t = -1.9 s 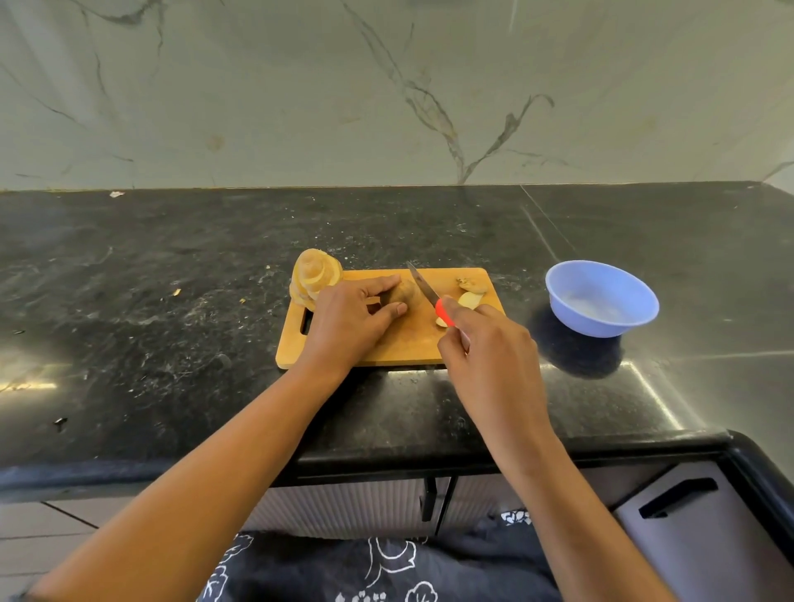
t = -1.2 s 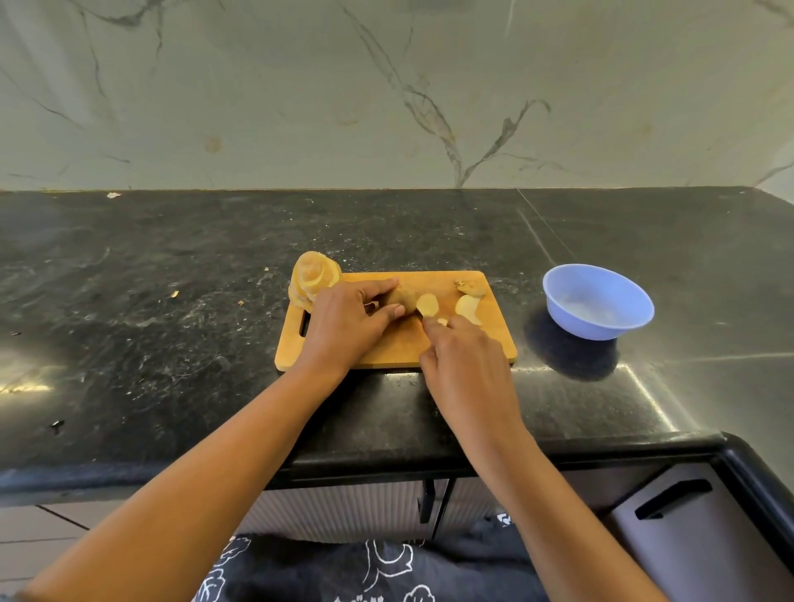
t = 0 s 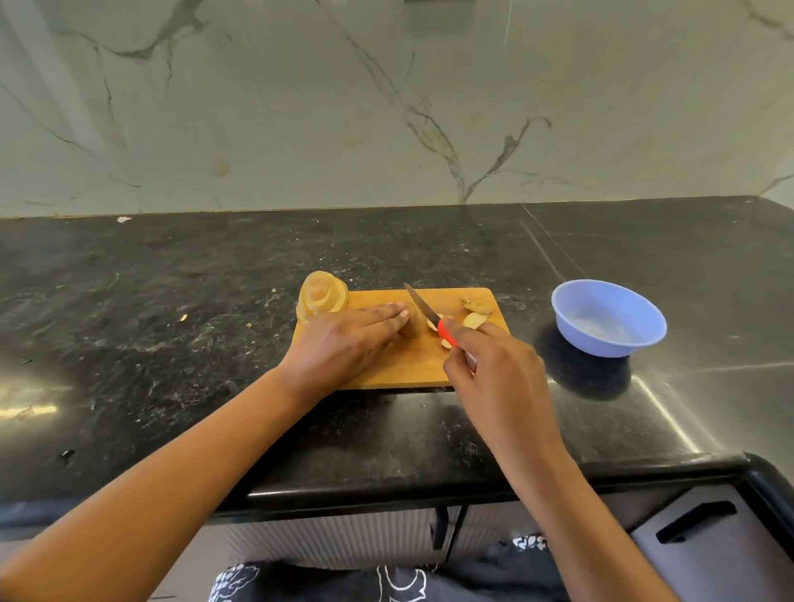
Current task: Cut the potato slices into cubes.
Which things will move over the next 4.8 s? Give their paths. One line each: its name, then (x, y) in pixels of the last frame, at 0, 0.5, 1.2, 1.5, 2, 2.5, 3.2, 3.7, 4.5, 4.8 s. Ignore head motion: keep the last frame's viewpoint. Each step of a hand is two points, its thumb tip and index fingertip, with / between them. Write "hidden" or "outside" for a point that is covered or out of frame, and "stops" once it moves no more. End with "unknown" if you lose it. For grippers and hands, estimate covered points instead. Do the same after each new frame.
red-handled knife: (438, 323) (431, 323) (427, 321) (424, 322) (428, 351) (426, 324) (415, 341) (439, 333) (415, 322) (406, 313)
right hand: (452, 351)/(441, 318) (449, 349)/(436, 319) (440, 357)/(433, 329) (430, 359)/(426, 325) (429, 403)/(433, 357) (439, 363)/(434, 326) (421, 341)/(417, 304) (447, 375)/(446, 339) (425, 366)/(422, 331) (419, 374)/(416, 333)

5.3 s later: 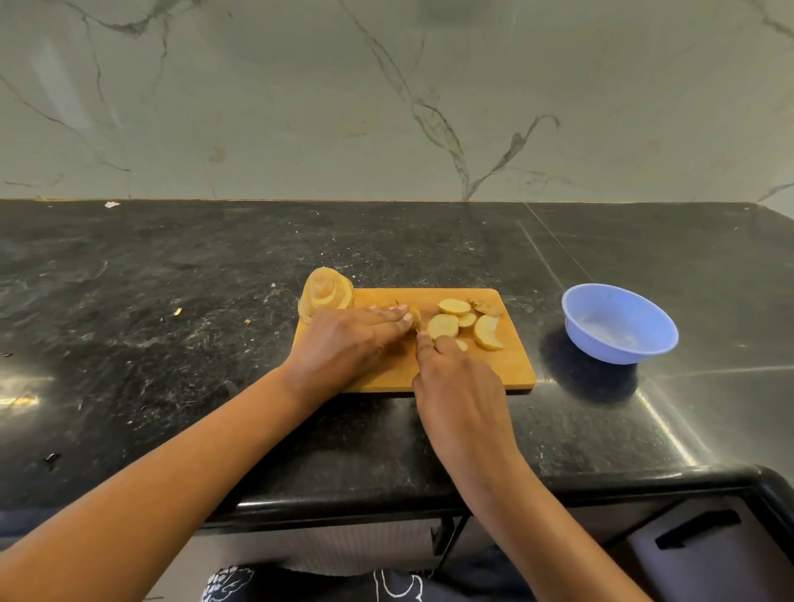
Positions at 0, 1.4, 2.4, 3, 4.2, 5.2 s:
red-handled knife: (418, 335) (454, 323) (446, 342) (437, 352) (424, 351) (443, 355)
small unpeeled potato: (412, 321) hidden (402, 343) (402, 347) (404, 346) (397, 341)
left hand: (389, 337)/(408, 319) (411, 341)/(423, 293) (404, 359)/(403, 331) (402, 357)/(397, 330) (405, 351)/(399, 328) (400, 350)/(389, 324)
right hand: (420, 390)/(420, 344) (465, 357)/(460, 320) (455, 385)/(453, 342) (442, 402)/(443, 355) (429, 403)/(432, 361) (444, 408)/(450, 364)

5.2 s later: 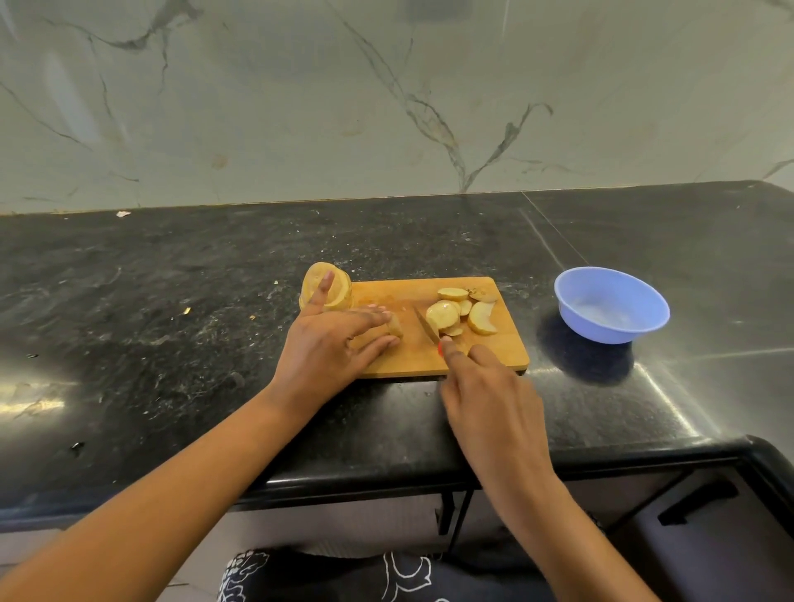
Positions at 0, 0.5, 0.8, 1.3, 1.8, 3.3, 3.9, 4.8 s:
red-handled knife: (437, 340) (414, 332) (411, 330) (408, 331) (408, 346) (499, 303) (514, 300) (516, 303)
bunch of small round potato slices: (448, 312) (448, 312) (448, 312) (448, 312) (448, 312) (448, 312) (438, 325) (449, 317)
left hand: (394, 336)/(385, 312) (395, 331)/(389, 313) (396, 331)/(390, 311) (397, 330)/(394, 314) (397, 330)/(392, 309) (401, 342)/(400, 284) (412, 333)/(414, 298) (478, 336)/(473, 289)
right hand: (440, 390)/(444, 348) (422, 368)/(420, 334) (413, 362)/(415, 324) (411, 353)/(413, 304) (411, 354)/(407, 309) (511, 325)/(508, 290) (531, 322)/(526, 288) (529, 323)/(526, 289)

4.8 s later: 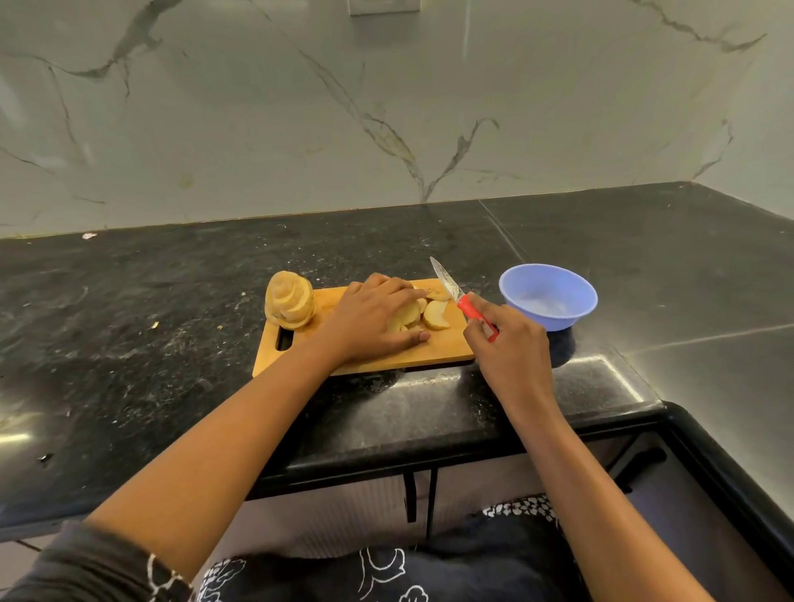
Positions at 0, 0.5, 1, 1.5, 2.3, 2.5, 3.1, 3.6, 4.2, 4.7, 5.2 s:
bunch of small round potato slices: (404, 315) (397, 321) (376, 332) (376, 332) (376, 332) (381, 330) (386, 334) (341, 352) hidden hidden hidden
left hand: (430, 331)/(427, 289) (428, 313)/(424, 271) (422, 311)/(420, 279) (406, 294)/(405, 277) (364, 288)/(367, 271) (380, 314)/(383, 299) (412, 339)/(415, 322) (368, 351)/(372, 346) (328, 365)/(340, 355) (310, 362)/(330, 350) (310, 360)/(344, 331)

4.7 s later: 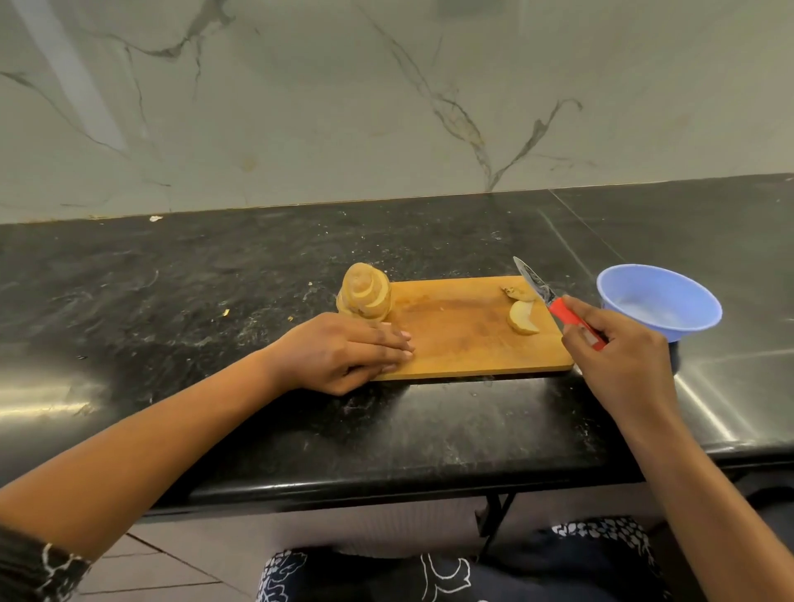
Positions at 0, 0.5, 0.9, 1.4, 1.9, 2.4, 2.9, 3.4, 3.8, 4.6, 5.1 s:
red-handled knife: (552, 300) (553, 302) (553, 304) (553, 306) (555, 305) (556, 305) (557, 306) (557, 284) (548, 284) (589, 276) (573, 279)
bunch of small round potato slices: hidden hidden (366, 354) (370, 356) (369, 351) (380, 364) stops
left hand: (389, 362)/(410, 351) (395, 362)/(428, 332) (349, 335)/(343, 270) (361, 379)/(340, 342) (361, 362)/(342, 311) (384, 410)/(400, 356) (379, 405)/(396, 351) (386, 376)/(307, 296) (394, 383)/(338, 326) (540, 343)/(537, 320) (533, 340)/(512, 327)
right hand: (571, 323)/(563, 294) (570, 323)/(564, 293) (572, 322)/(566, 293) (569, 324)/(565, 295) (568, 321)/(565, 295) (570, 323)/(568, 296) (572, 325)/(567, 296) (570, 312)/(565, 322) (558, 307)/(550, 320) (589, 301)/(580, 315) (582, 302)/(573, 319)

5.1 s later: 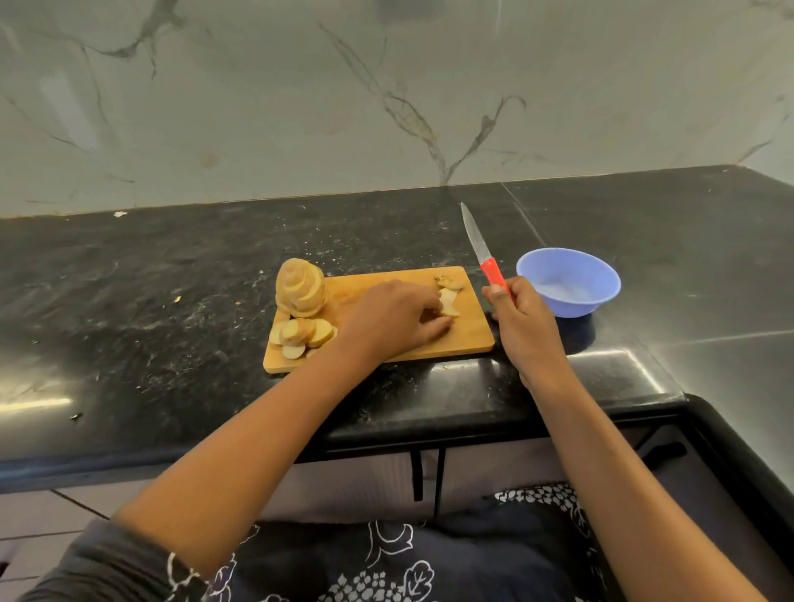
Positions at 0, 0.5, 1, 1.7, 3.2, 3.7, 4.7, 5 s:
red-handled knife: (486, 259) (495, 260) (498, 259) (480, 264) (433, 349) (474, 349) (464, 318) (455, 320)
crescent-shaped potato piece: (448, 303) (446, 304) (446, 304) (414, 311) (408, 307) (412, 314) (424, 301) (424, 302)
left hand: (453, 315)/(439, 306) (458, 284)/(462, 270) (370, 280)/(374, 266) (429, 311)/(419, 293) (404, 306)/(398, 300) (393, 313)/(424, 303) (421, 303)/(420, 297) (420, 301)/(413, 298)
right hand: (494, 280)/(488, 296) (501, 283)/(490, 296) (503, 281)/(490, 292) (491, 287)/(488, 308) (449, 356)/(429, 325) (492, 356)/(466, 319) (475, 325)/(462, 291) (468, 322)/(455, 288)

